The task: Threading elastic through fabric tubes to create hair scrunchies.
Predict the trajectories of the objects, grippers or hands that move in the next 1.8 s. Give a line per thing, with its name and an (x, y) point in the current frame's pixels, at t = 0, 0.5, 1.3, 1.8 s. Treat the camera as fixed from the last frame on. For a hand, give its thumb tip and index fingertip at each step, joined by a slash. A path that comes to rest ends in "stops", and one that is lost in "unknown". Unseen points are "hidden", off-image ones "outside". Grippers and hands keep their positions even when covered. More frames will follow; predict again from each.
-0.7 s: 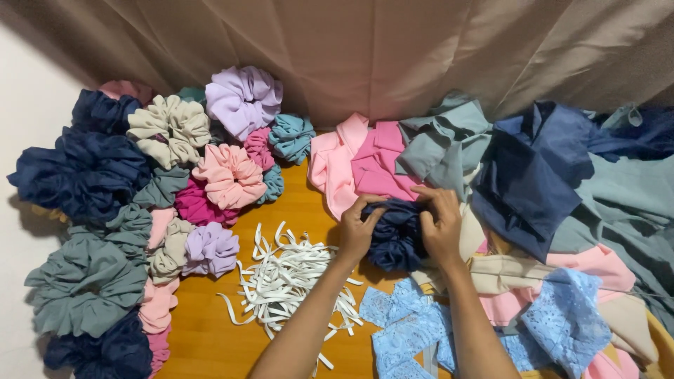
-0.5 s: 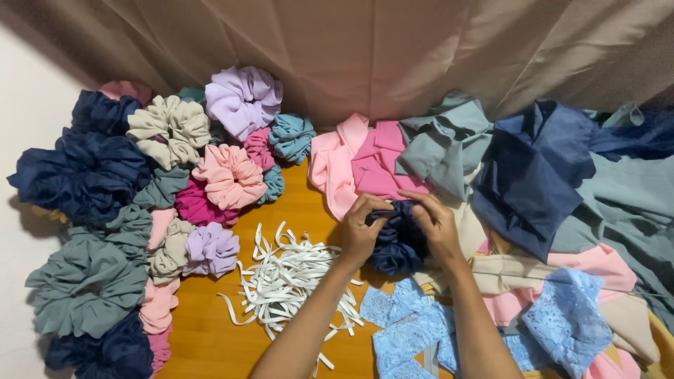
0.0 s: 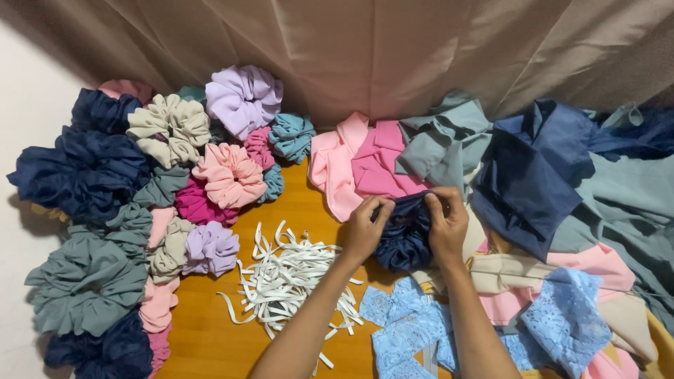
left hand: (390, 202)/(390, 207) (392, 207)/(388, 206) (392, 216)/(386, 212) (394, 219)/(389, 201)
right hand: (433, 191)/(431, 192) (397, 210)/(398, 203) (431, 198)/(426, 189) (422, 198)/(422, 196)

